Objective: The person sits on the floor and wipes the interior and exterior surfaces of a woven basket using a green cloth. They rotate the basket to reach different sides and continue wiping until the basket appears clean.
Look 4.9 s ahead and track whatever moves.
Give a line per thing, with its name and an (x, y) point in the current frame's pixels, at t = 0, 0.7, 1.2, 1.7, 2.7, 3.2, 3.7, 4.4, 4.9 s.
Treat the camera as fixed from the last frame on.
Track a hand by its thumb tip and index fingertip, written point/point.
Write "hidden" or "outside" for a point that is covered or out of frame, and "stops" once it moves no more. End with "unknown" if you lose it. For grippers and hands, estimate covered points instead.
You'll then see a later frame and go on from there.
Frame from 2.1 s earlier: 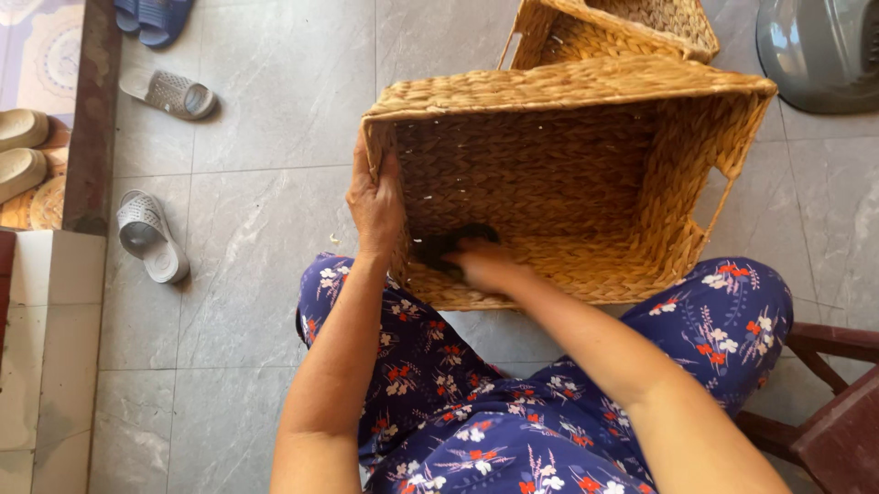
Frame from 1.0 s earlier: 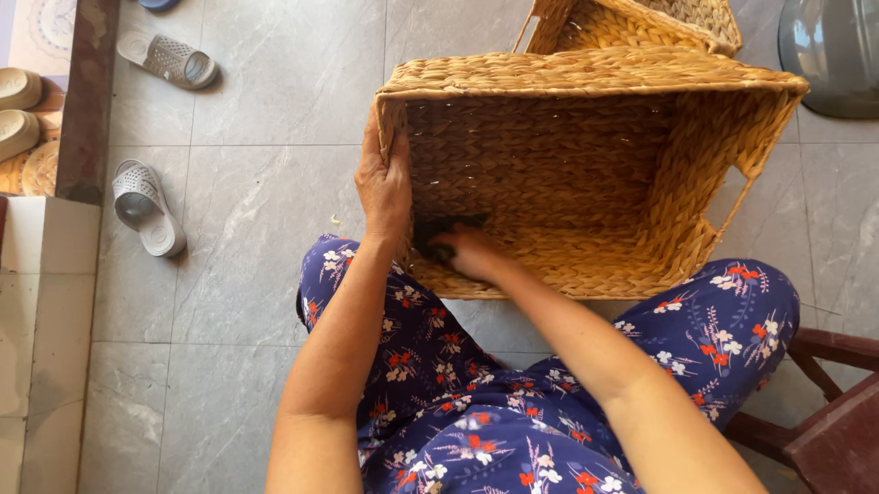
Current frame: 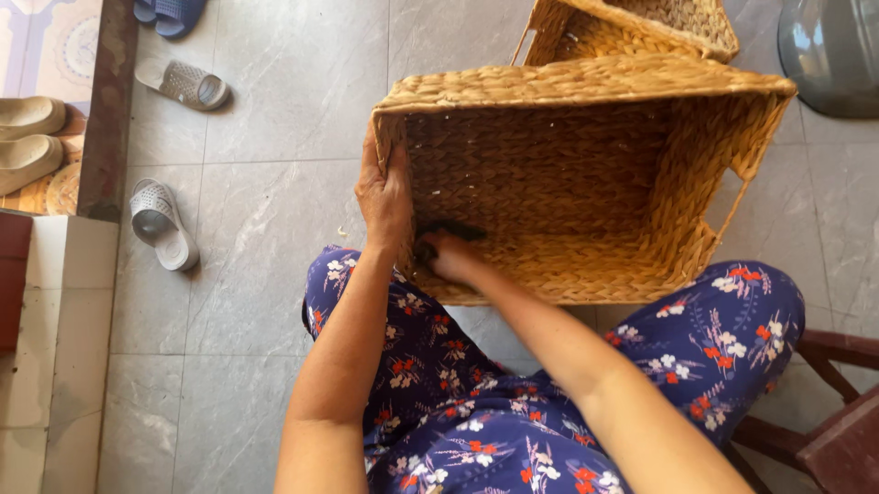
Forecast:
large rectangular woven basket: (566, 181) (581, 183) (574, 183) (585, 183) (582, 183) (572, 184) (589, 182) stops
dark green cloth: (442, 237) (599, 226) (436, 250) (613, 233) (613, 236) (457, 247) (594, 238) (468, 237) (603, 233)
left hand: (401, 148)/(379, 117) (413, 148)/(388, 116) (405, 150)/(382, 120) (416, 149)/(389, 116) (414, 149)/(390, 117) (406, 149)/(384, 118) (419, 152)/(392, 119) (411, 150)/(386, 118) (415, 143)/(390, 111)
right hand: (428, 260)/(417, 243) (597, 244)/(601, 240) (449, 291)/(428, 269) (637, 257)/(641, 250) (633, 256)/(636, 253) (463, 269)/(449, 246) (622, 246)/(624, 236) (437, 264)/(427, 246) (607, 243)/(597, 232)

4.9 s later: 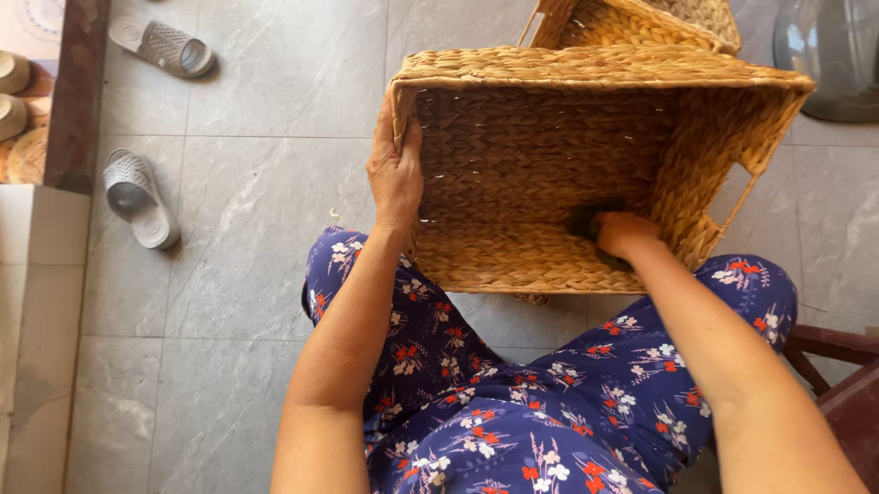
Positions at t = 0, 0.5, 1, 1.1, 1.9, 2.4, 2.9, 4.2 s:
large rectangular woven basket: (584, 170) (577, 172) (583, 171) (583, 171) (585, 171) (579, 171) (570, 171) (522, 217)
dark green cloth: (593, 224) (579, 221) (608, 219) (597, 224) (582, 227) (484, 247) (559, 241) (581, 237)
left hand: (415, 123)/(390, 87) (410, 123)/(387, 88) (415, 125)/(390, 89) (414, 127)/(389, 91) (418, 128)/(393, 90) (412, 129)/(388, 95) (409, 131)/(387, 94) (383, 138)/(362, 110)
right hand: (598, 234)/(588, 223) (543, 245)/(534, 227) (583, 244)/(584, 239) (549, 248)/(552, 243) (591, 241)/(598, 227) (470, 261)/(475, 255) (580, 260)/(579, 238) (582, 271)/(577, 251)

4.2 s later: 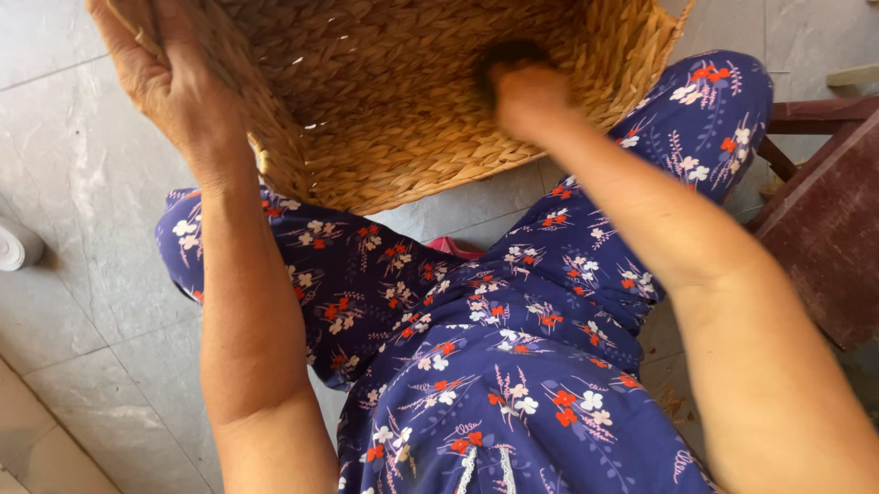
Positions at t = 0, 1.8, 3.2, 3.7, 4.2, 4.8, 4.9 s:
large rectangular woven basket: (419, 66) (439, 100) hidden hidden hidden (439, 61) (443, 42)
dark green cloth: (505, 65) (534, 75) (455, 92) (444, 92) (360, 49) (453, 45) (434, 54)
left hand: (172, 8)/outside (221, 91)/(180, 57) unknown
right hand: (516, 107)/(506, 83) (548, 119)/(537, 91) (494, 106)/(478, 63) (479, 111)/(462, 88) (381, 81)/(360, 36) (463, 71)/(456, 56) (425, 95)/(413, 81)

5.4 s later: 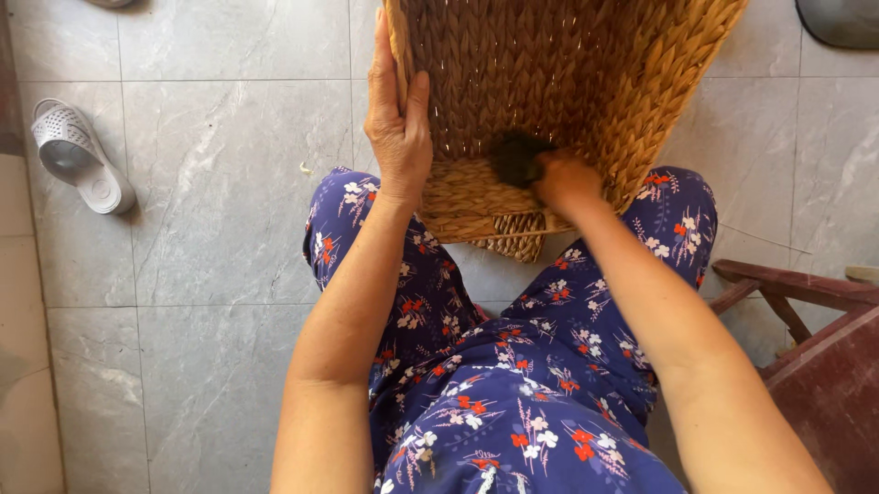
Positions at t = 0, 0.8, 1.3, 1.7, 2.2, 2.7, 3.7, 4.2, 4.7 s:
large rectangular woven basket: (543, 93) (545, 59) (529, 73) (531, 86) (518, 116) (522, 137) (523, 84) (507, 87) (511, 106)
dark green cloth: (519, 158) (531, 145) (462, 165) (534, 153) (475, 163) (524, 150) (489, 175) (493, 177) (610, 168)
left hand: (421, 75)/(380, 30) (419, 69)/(377, 12) (408, 73)/(366, 19) (411, 72)/(370, 20) (400, 77)/(360, 38) (406, 77)/(377, 47) unknown
right hand: (531, 185)/(531, 165) (541, 157)/(542, 145) (429, 205)/(431, 176) (549, 185)/(553, 165) (451, 199)/(447, 171) (486, 188)/(488, 163) (461, 232)/(467, 192) (484, 238)/(470, 201) (617, 230)/(589, 203)

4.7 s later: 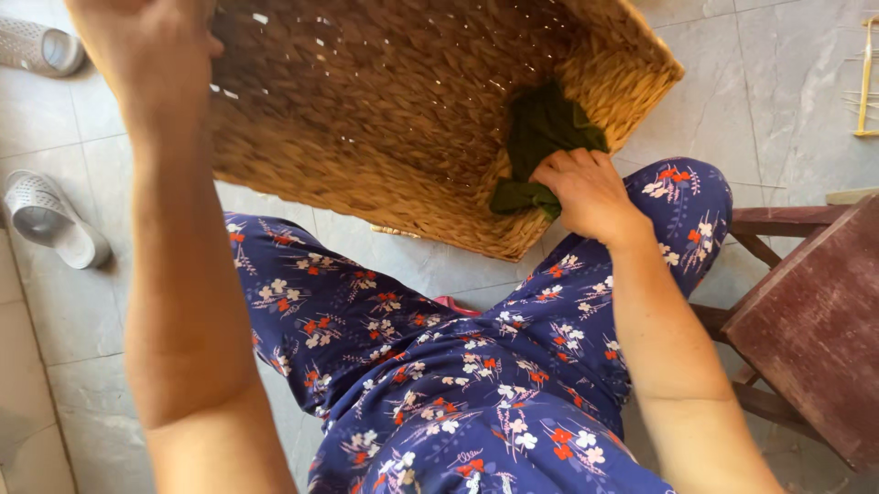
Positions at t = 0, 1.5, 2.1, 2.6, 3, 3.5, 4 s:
large rectangular woven basket: (412, 96) (428, 145) (434, 146) (426, 155) (435, 158) (454, 153) (442, 153)
dark green cloth: (545, 141) (343, 102) (505, 119) (498, 101) (505, 96) (491, 88) (382, 147)
left hand: outside (255, 160)/(277, 188) (264, 155)/(280, 181) (255, 182)/(280, 207) (256, 185)/(282, 213) (270, 131)/(232, 106) (273, 154)/(244, 91)
right hand: (566, 203)/(532, 181) (375, 135)/(355, 102) (459, 91)/(464, 49) (510, 99)/(497, 64) (521, 97)/(522, 54) (504, 103)/(503, 58) (367, 191)/(322, 175)

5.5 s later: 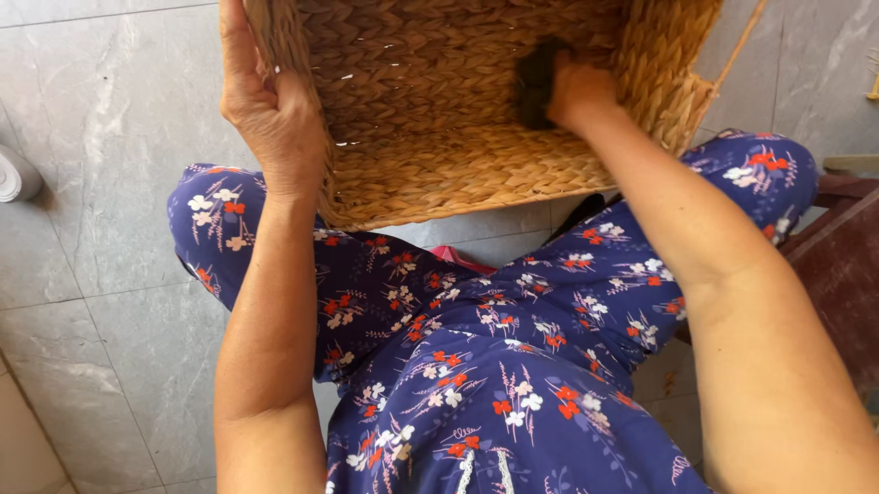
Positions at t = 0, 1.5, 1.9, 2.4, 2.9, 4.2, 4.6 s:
large rectangular woven basket: (488, 85) (482, 63) (478, 53) (487, 49) (499, 47) (494, 60) (495, 64)
dark green cloth: (538, 82) outside outside hidden hidden outside (544, 29)
left hand: (280, 71)/outside (274, 63)/outside (273, 51)/outside (277, 55)/outside (280, 69)/outside (277, 65)/outside (281, 60)/outside
right hand: (555, 103)/(562, 65) (489, 8)/outside outside unknown

